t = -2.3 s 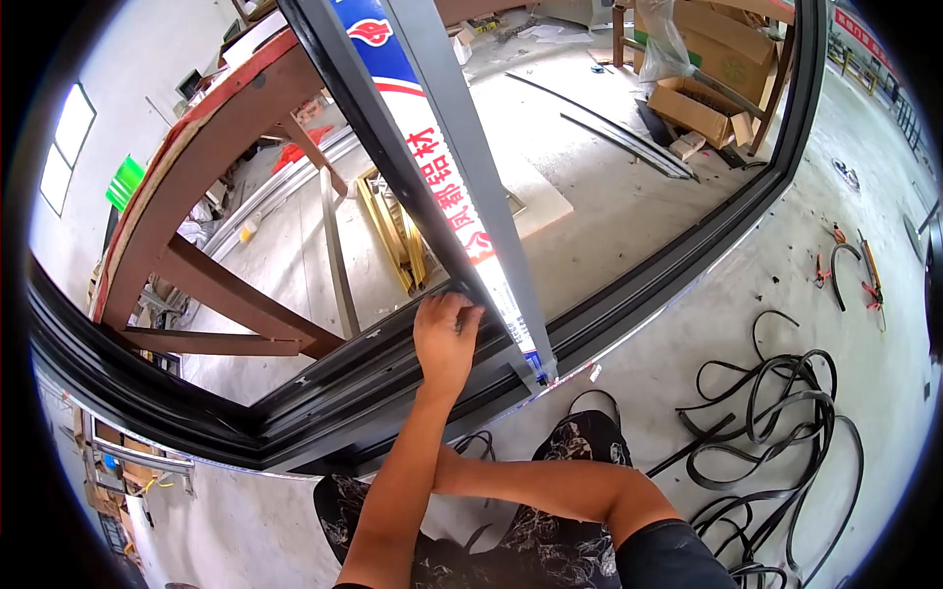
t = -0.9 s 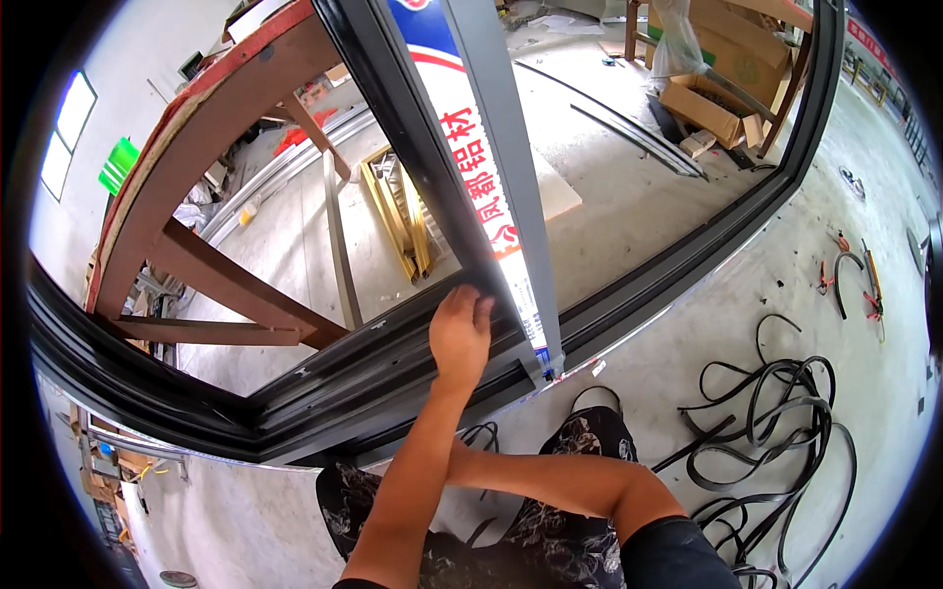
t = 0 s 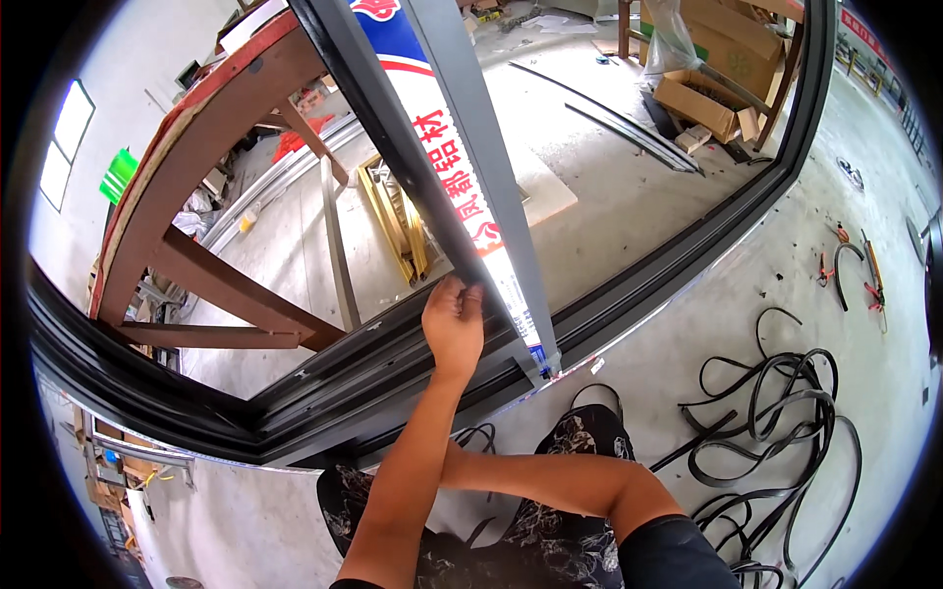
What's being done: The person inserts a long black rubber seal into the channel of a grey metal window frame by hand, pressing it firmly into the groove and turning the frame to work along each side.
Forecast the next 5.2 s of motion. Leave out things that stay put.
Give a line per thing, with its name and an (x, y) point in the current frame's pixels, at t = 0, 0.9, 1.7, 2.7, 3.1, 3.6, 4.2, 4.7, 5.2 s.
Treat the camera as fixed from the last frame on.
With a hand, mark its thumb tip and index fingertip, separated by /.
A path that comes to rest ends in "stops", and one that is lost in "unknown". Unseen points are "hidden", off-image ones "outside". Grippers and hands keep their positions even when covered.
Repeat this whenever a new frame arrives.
bunch of short black rubber strips: (474, 436) (475, 438) (472, 471) (396, 465) (390, 470) (406, 458) (397, 459) (389, 464) (382, 471)
left hand: (475, 286)/(470, 291) (457, 261)/(448, 263) (447, 255)/(437, 254) (368, 413)/(395, 418) (367, 409)/(389, 428) (383, 400)/(408, 406) (378, 401)/(401, 422) stops
right hand: (401, 473)/(390, 455) (408, 470)/(405, 465) (424, 474)/(417, 465) (370, 444)/(372, 435) (140, 377)/(130, 348) (114, 352)/(120, 343) (139, 373)/(148, 362) (164, 379)/(170, 370) (181, 390)/(190, 382)

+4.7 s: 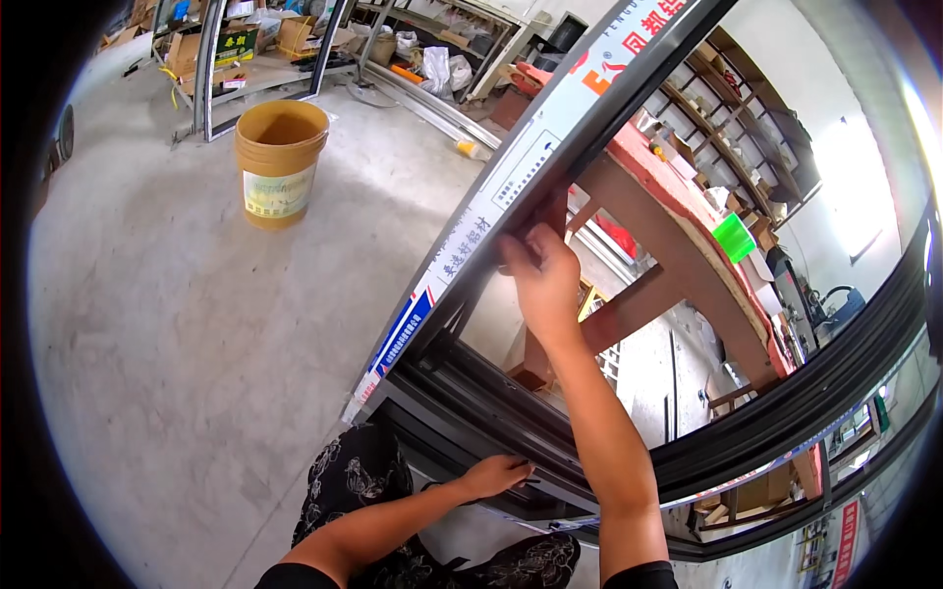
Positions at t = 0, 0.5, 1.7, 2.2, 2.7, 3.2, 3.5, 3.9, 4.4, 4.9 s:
bunch of short black rubber strips: (460, 487) (448, 486) (446, 491) (436, 487) stops
left hand: (536, 466)/(521, 480) (535, 467)/(522, 482) (526, 465)/(513, 481) (527, 467)/(515, 479) (528, 470)/(523, 478) (525, 476)/(526, 471) stops
right hand: (501, 243)/(513, 251) (484, 267)/(494, 277) (596, 141)/(590, 163) (460, 300)/(475, 308) (441, 324)/(452, 323) (426, 341)/(436, 341) (423, 351)/(433, 348) (419, 354)/(430, 339) (416, 351)/(429, 339) (432, 327)/(444, 333)

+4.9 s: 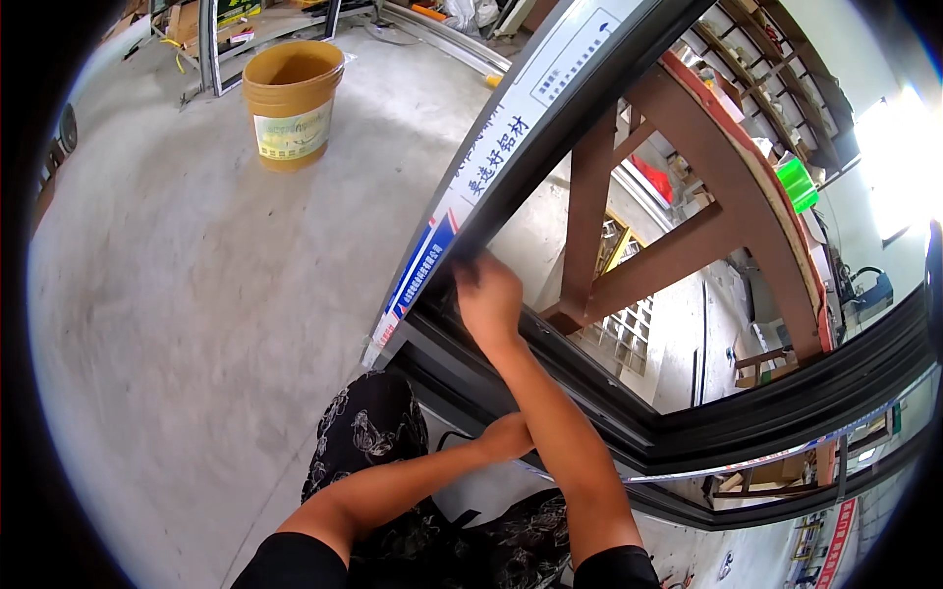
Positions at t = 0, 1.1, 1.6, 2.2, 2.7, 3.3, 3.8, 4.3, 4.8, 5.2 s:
bunch of short black rubber strips: (458, 436) (458, 437) (460, 437) (465, 439) (458, 442) (453, 443) (454, 444) (455, 445) (456, 449) (458, 455)
thin black rubber seal piece: hidden hidden hidden (511, 240) (534, 174) (512, 197) (496, 217) (483, 228) (503, 206) (474, 247)
left hand: (549, 431)/(551, 426) (559, 428)/(551, 433) (553, 435)/(554, 424) (549, 435)/(539, 436) (540, 435)/(533, 437) (536, 440)/(528, 438) (539, 438)/(521, 447) (541, 445)/(534, 443) (535, 439)/(527, 441) (533, 434)/(520, 440)
right hand: (457, 263)/(470, 269) (486, 224)/(490, 234) (444, 298)/(457, 278) (501, 232)/(513, 225) (534, 157)/(536, 156) (513, 182)/(516, 187) (496, 206)/(502, 211) (479, 224)/(486, 230) (499, 204)/(502, 212) (464, 247)/(476, 252)

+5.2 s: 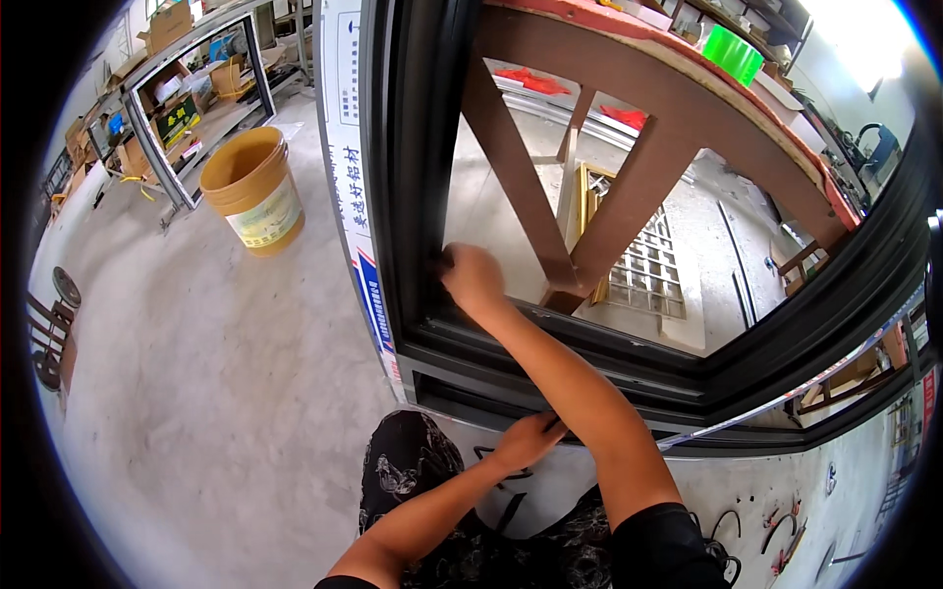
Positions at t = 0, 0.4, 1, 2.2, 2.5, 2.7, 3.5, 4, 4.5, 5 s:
bunch of short black rubber strips: (501, 464) (497, 460) (496, 458) (501, 463) (496, 465) (489, 461) (491, 457) (510, 464) (519, 466) (519, 471)
thin black rubber seal piece: (442, 261) (454, 267) (445, 273) (464, 181) (445, 256) (443, 257) (443, 281) (451, 301) (859, 125) hidden
right hand: (432, 266)/(447, 265) (447, 285)/(454, 282) (447, 279)/(444, 267) (454, 179)/(464, 182) (444, 252)/(453, 252) (439, 253)/(447, 254) (434, 284)/(439, 284) (441, 312)/(452, 308) (864, 142)/(864, 129) (810, 153)/(806, 165)

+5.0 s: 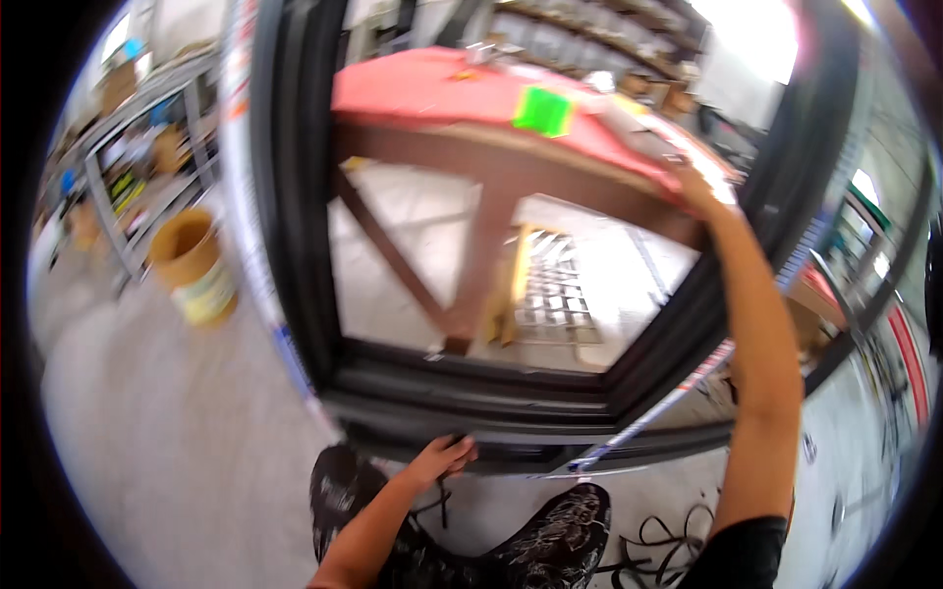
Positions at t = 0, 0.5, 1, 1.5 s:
bunch of short black rubber strips: (439, 495) (395, 468) (378, 433) (344, 445)
left hand: (470, 438)/(471, 457) (391, 389)/(388, 377) (365, 394)/(353, 359) (391, 402)/(399, 391)
right hand: (668, 162)/(670, 174) (690, 162)/(716, 174) (712, 206)/(720, 201) (592, 372)/(597, 351)

